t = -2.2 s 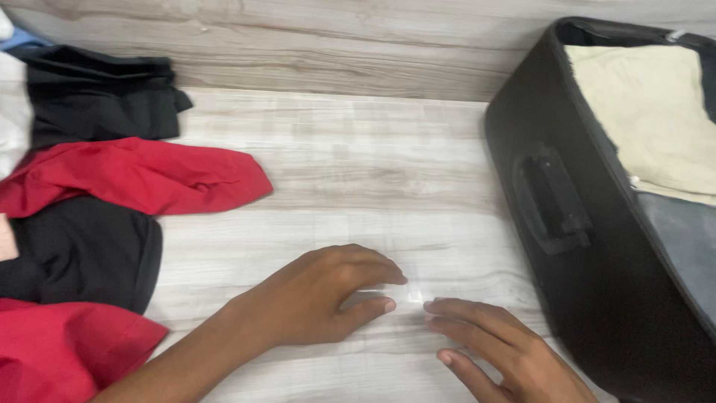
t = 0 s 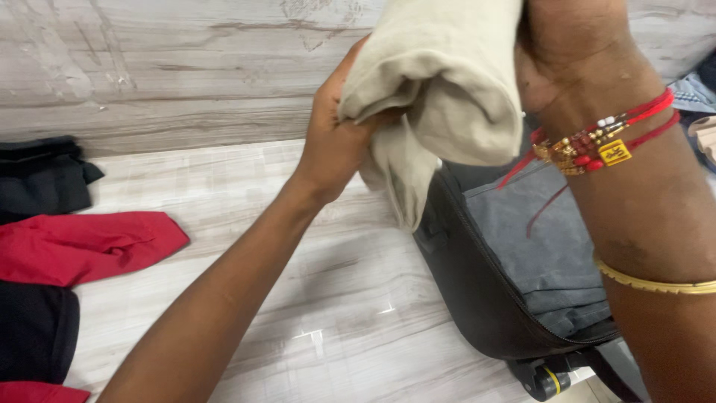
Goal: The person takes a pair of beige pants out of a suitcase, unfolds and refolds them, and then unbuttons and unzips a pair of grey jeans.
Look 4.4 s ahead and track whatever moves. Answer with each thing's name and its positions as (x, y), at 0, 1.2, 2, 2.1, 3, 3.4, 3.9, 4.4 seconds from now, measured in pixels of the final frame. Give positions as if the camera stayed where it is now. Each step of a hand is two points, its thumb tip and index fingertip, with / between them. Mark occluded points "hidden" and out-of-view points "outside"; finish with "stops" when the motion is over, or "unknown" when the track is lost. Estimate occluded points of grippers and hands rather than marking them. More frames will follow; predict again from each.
beige drawstring pants: (436, 90) (233, 279) (264, 251) (261, 251) (261, 224) (283, 219) (282, 244) (270, 238)
left hand: (390, 105)/(390, 41) (125, 297)/(140, 283) (246, 340)/(244, 308) (248, 346)/(246, 307) (211, 252)/(227, 235) (266, 278)/(258, 275) (199, 261)/(223, 251) (152, 231)/(133, 209)

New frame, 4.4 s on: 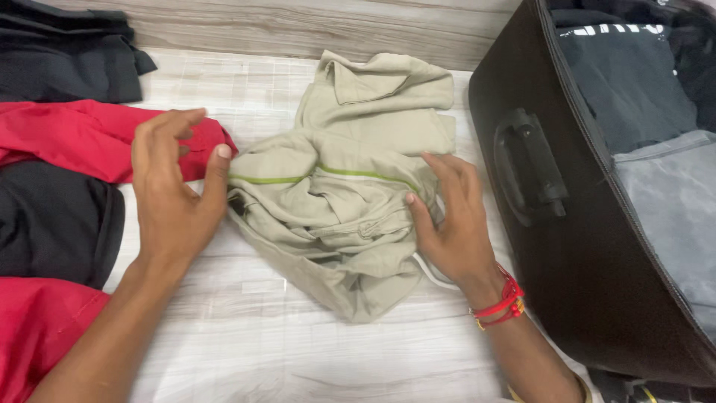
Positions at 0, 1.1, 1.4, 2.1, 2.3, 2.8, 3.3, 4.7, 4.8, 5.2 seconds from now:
beige drawstring pants: (347, 185) (350, 185) (351, 178) (353, 171) (362, 167) (349, 171) (344, 170) (348, 189) (359, 189) (361, 205)
left hand: (226, 153)/(208, 122) (329, 271)/(337, 249) (339, 264)/(309, 260) (337, 257)/(339, 244) (319, 224)/(319, 185) (223, 152)/(216, 142) (316, 232)/(323, 203) (231, 182)/(224, 175) (295, 231)/(288, 227) (291, 223)/(296, 206)
right hand: (412, 195)/(426, 155) (357, 285)/(371, 189) (361, 276)/(378, 199) (373, 246)/(359, 220) (373, 231)/(376, 203) (471, 175)/(469, 172) (368, 245)/(363, 217) (417, 198)/(417, 178) (400, 212)/(398, 196) (397, 237)/(387, 238)

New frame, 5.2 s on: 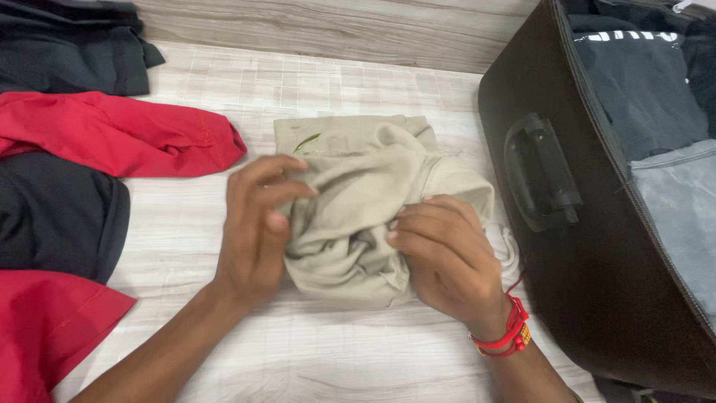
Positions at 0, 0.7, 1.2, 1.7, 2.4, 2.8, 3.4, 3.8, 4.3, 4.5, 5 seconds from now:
beige drawstring pants: (369, 201) (339, 161) (379, 189) (330, 162) (346, 174) (345, 177) (356, 179) (357, 181) (364, 185) (359, 166) (315, 174)
left hand: (297, 218)/(302, 201) (132, 102)/(143, 89) (322, 239)/(316, 167) (354, 269)/(362, 237) (339, 256)/(340, 248) (375, 321)/(372, 330) (383, 364)/(373, 362) (331, 247)/(336, 232) (312, 117)/(312, 75) (277, 49)/(272, 40) (138, 62)/(125, 27)
right hand: (404, 235)/(395, 237) (494, 192)/(510, 168) (551, 216)/(554, 170) (399, 226)/(394, 210) (456, 257)/(444, 252) (421, 226)/(430, 192) (448, 211)/(433, 188) (394, 236)/(412, 186) (399, 209)/(420, 176) (432, 200)/(460, 175) (485, 186)/(486, 178)

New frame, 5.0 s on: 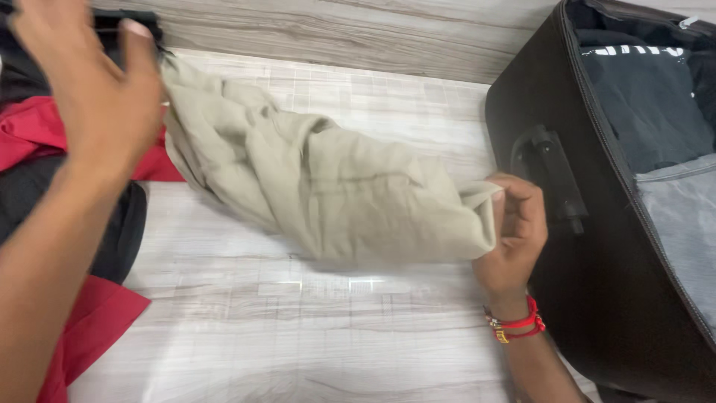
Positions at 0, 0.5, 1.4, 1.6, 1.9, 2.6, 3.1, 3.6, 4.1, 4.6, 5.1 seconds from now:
beige drawstring pants: (324, 179) (323, 187) (319, 191) (319, 184) (324, 195) (294, 194) (331, 188) (339, 203) (362, 213) (324, 195) (329, 145)
left hand: (161, 69)/(150, 36) (225, 140)/(235, 108) (300, 273)/(291, 269) (339, 315)/(338, 291) (360, 317)/(358, 299) (172, 169)/(156, 152) (277, 210)/(268, 195) (353, 315)/(359, 312) (354, 192)/(364, 170) (281, 34)/(276, 46) (340, 216)/(338, 173)
right hand: (491, 194)/(491, 186) (460, 210)/(461, 190) (442, 208)/(444, 204) (427, 196)/(453, 149) (386, 228)/(388, 193) (489, 179)/(489, 174) (417, 212)/(401, 177) (380, 272)/(374, 246) (381, 248)/(387, 222) (436, 212)/(441, 190) (462, 205)/(464, 191)

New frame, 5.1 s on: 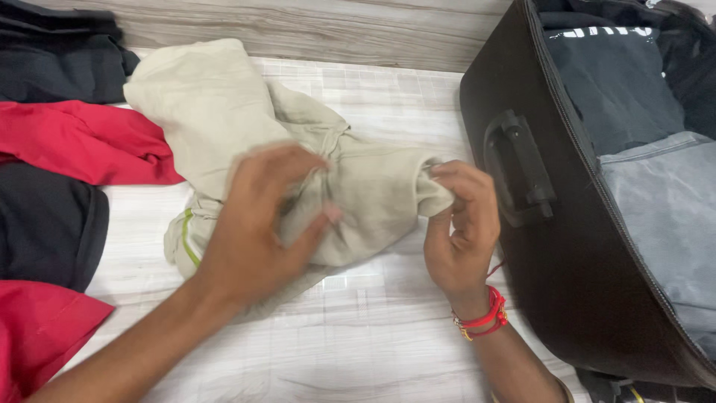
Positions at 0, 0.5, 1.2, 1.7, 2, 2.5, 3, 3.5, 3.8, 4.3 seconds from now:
beige drawstring pants: (302, 140) (296, 172) (269, 162) (280, 172) (275, 164) (310, 189) (245, 171) (246, 177) (251, 171) (239, 171)
left hand: (317, 212)/(311, 168) (236, 117)/(235, 102) (329, 214)/(319, 194) (208, 141)/(220, 146) (293, 212)/(292, 203) (295, 209)/(282, 177) (10, 106)/(33, 115) (359, 286)/(384, 257) (336, 243)/(323, 231) (311, 233)/(304, 186)
right hand: (440, 194)/(441, 180) (460, 196)/(455, 172) (351, 247)/(346, 217) (434, 193)/(433, 188) (393, 242)/(373, 226) (385, 224)/(378, 206) (456, 175)/(458, 172) (393, 232)/(389, 224) (416, 225)/(413, 223) (372, 244)/(359, 227)

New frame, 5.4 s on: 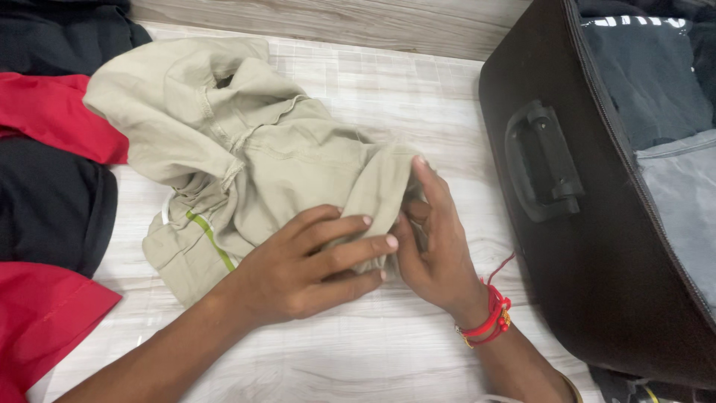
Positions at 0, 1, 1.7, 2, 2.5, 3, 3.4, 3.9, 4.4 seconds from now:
beige drawstring pants: (257, 162) (268, 178) (269, 169) (236, 162) (237, 166) (241, 159) (251, 168) (250, 175) (256, 169)
left hand: (361, 281)/(374, 274) (254, 161)/(241, 126) (238, 166)/(248, 148) (341, 253)/(367, 220) (349, 257)/(348, 216) (330, 233)/(333, 213) (386, 327)/(420, 335) (219, 128)/(177, 76) (107, 111)/(106, 103)
right hand: (402, 222)/(409, 173) (405, 210)/(402, 195) (417, 199)/(419, 188) (377, 237)/(372, 222) (373, 256)/(367, 249) (389, 236)/(381, 230) (365, 258)/(366, 203) (392, 220)/(400, 193) (487, 177)/(476, 178)

